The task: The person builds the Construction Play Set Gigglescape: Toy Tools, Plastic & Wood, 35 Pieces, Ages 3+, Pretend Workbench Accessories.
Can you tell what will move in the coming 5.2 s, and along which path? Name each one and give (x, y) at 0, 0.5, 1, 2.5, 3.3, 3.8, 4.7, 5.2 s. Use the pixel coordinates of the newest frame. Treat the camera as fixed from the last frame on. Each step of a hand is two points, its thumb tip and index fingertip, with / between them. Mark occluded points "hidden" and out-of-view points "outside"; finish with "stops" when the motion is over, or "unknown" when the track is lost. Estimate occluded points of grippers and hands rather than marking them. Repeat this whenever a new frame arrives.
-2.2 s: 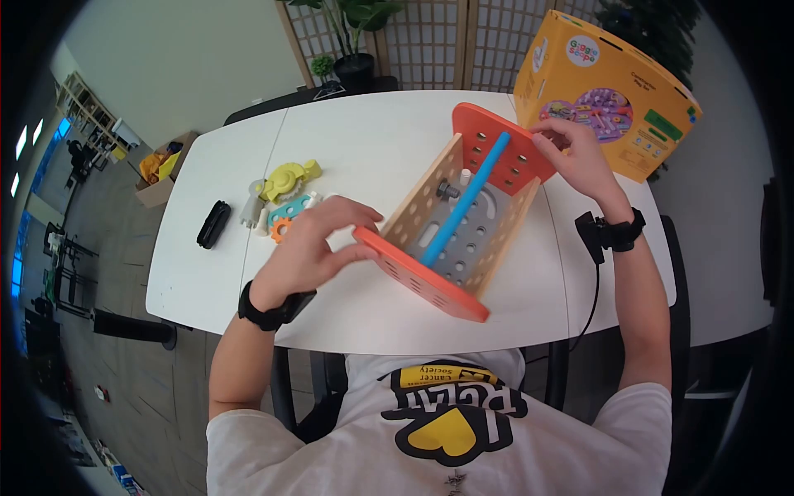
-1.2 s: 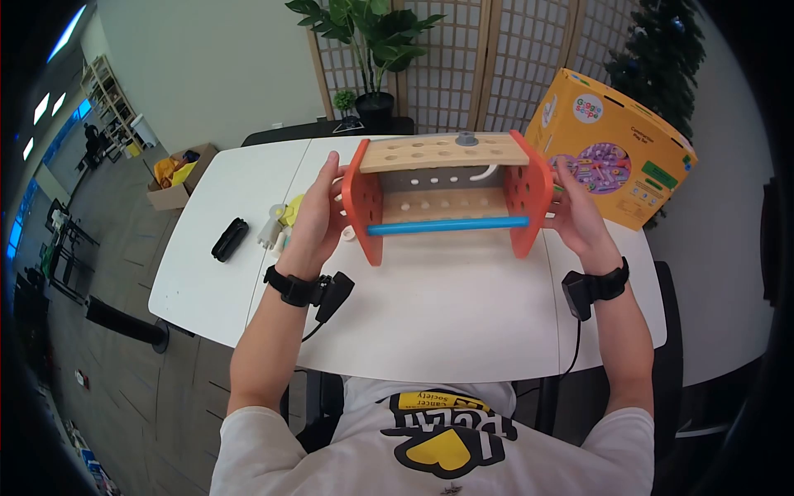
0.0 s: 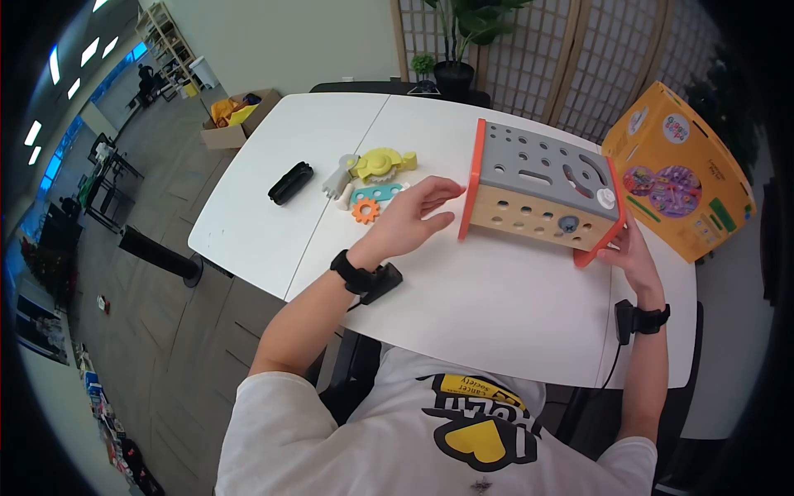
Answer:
orange toy gear: (366, 211) (366, 211) (360, 210) (419, 210) (535, 235) (543, 223) (550, 220) (544, 214)
white toy peg: (345, 197) (345, 197) (340, 203) (428, 205) (535, 228) (540, 229) (540, 224) (540, 221)
left hand: (450, 217)/(459, 191) (344, 203)/(335, 200) (335, 215)/(326, 211) (429, 234)/(408, 204) (515, 246)/(512, 225) (525, 236)/(542, 185) (526, 232)/(532, 188) (534, 227)/(538, 186)
right hand: (597, 254)/(610, 200) (542, 197)/(541, 171) (368, 231)/(368, 210) (433, 221)/(434, 185) (526, 250)/(532, 229) (533, 237)/(539, 217) (542, 236)/(539, 216) (562, 237)/(566, 211)

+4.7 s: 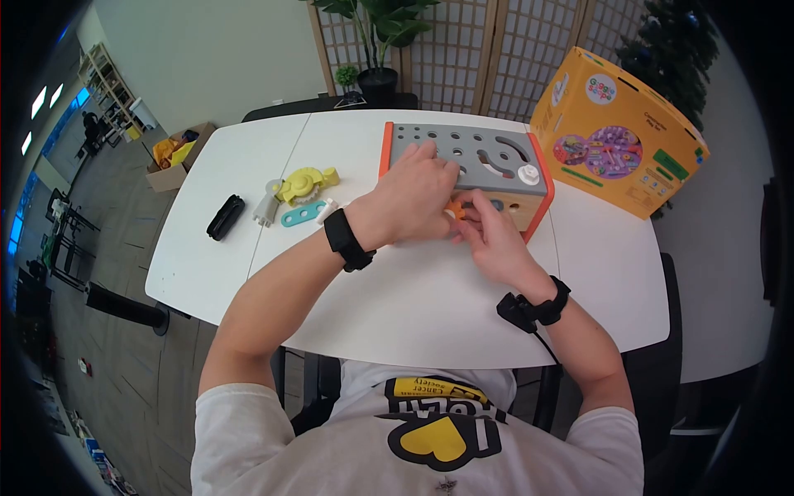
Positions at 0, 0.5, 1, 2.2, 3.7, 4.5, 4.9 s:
wooden toy toolbox workbench with orange ends: (466, 177) (465, 170) (461, 178) (453, 193) (464, 195) stops
yellow and gray toy saw: (298, 187) (298, 187) (302, 185) (392, 114) (402, 133) stops
orange toy gear: (457, 210) (440, 206) (441, 225) stops
white toy peg: (438, 216) (434, 214) (443, 234) stops
white toy bolt: (326, 211) (326, 211) (326, 211) hidden (336, 187) (382, 178) hidden
left hand: (447, 225)/(445, 180) (451, 219)/(448, 177) (274, 188)/(274, 162) (389, 124)/(381, 90) (336, 198)/(330, 188) (379, 191)/(373, 186) (410, 262)/(387, 170)
right hand: (464, 226)/(457, 206) (481, 224)/(482, 196) (522, 174)/(525, 154) (516, 189)/(515, 165) (529, 174)/(518, 158) (531, 179)/(525, 151) (525, 224)/(522, 198)

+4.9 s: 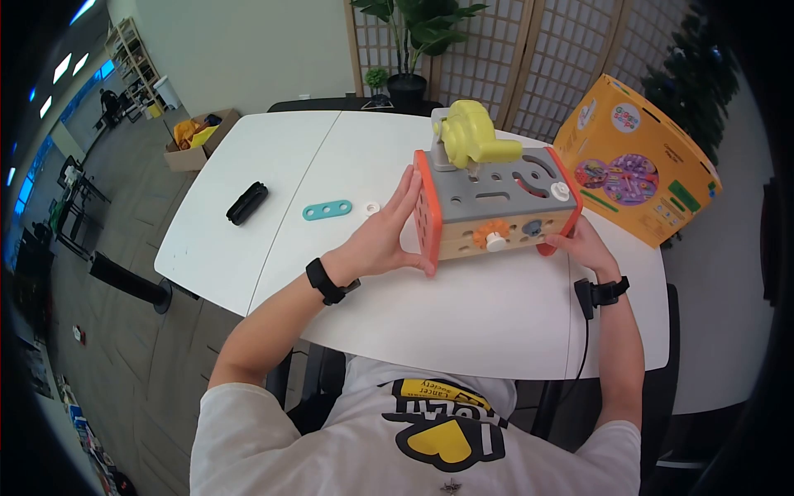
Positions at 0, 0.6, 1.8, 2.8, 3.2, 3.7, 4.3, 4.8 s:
wooden toy toolbox workbench with orange ends: (494, 205) (479, 202) (490, 222) stops
white toy nut: (371, 208) hidden hidden (450, 200) (450, 229) (440, 227) (436, 230) (434, 230)
left hand: (436, 265)/(424, 173) (421, 154)/(406, 163) (394, 190)/(384, 184) (439, 215)/(452, 183) (395, 197)/(395, 196) (406, 223)/(410, 220) (410, 228)/(411, 227) (410, 228)/(411, 227)
right hand: (545, 240)/(544, 215) (551, 191)/(549, 190) (570, 186)/(568, 189) (457, 208)/(449, 193) (451, 236)/(454, 226) (445, 230)/(445, 226) stops

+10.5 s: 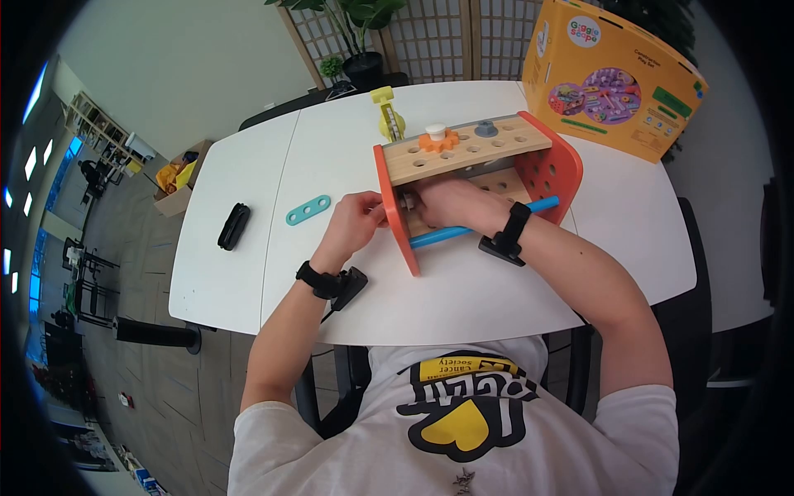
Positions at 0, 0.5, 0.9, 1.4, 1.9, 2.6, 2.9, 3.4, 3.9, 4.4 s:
wooden toy toolbox workbench with orange ends: (471, 180) (471, 180) (471, 180) (471, 180) (471, 180) (471, 180) (471, 180) (472, 181) (466, 156) (464, 157)
white toy bolt: (392, 205) (392, 205) (392, 205) (391, 205) hidden hidden hidden (368, 142) stops
left hand: (384, 206)/(388, 207) (384, 207)/(389, 206) (384, 207)/(389, 205) (384, 206)/(391, 205) (385, 205)/(391, 206) (384, 203)/(391, 205) (382, 207)/(385, 205) (369, 153)/(382, 174) (386, 168)/(377, 147) (397, 216)/(377, 155)
right hand: (421, 201)/(413, 196) (420, 201)/(411, 194) (421, 203)/(415, 199) (420, 201)/(410, 196) (413, 205)/(406, 196) (419, 204)/(408, 200) (413, 201)/(410, 197) (572, 85)/(570, 95) (548, 129)/(538, 106) (544, 185)/(548, 127)

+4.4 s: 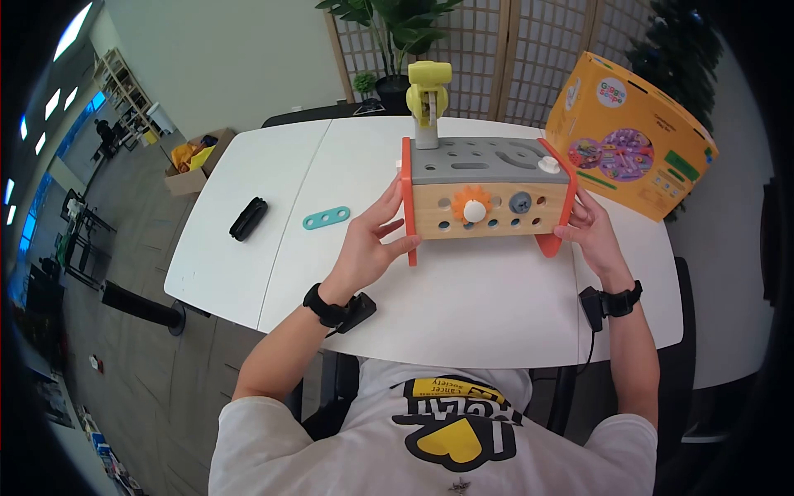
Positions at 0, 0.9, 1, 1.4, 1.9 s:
teal three-hole strip: (326, 218) (328, 205) (333, 196) (402, 159) (423, 182)
left hand: (419, 238)/(411, 179) (321, 215)/(318, 197) (327, 206)/(323, 189) (393, 174)/(397, 147) (409, 193)/(427, 167)
right hand: (555, 231)/(566, 178) (558, 198)/(552, 171) (557, 195)/(550, 167) (552, 192)/(546, 163) (552, 191)/(546, 162)

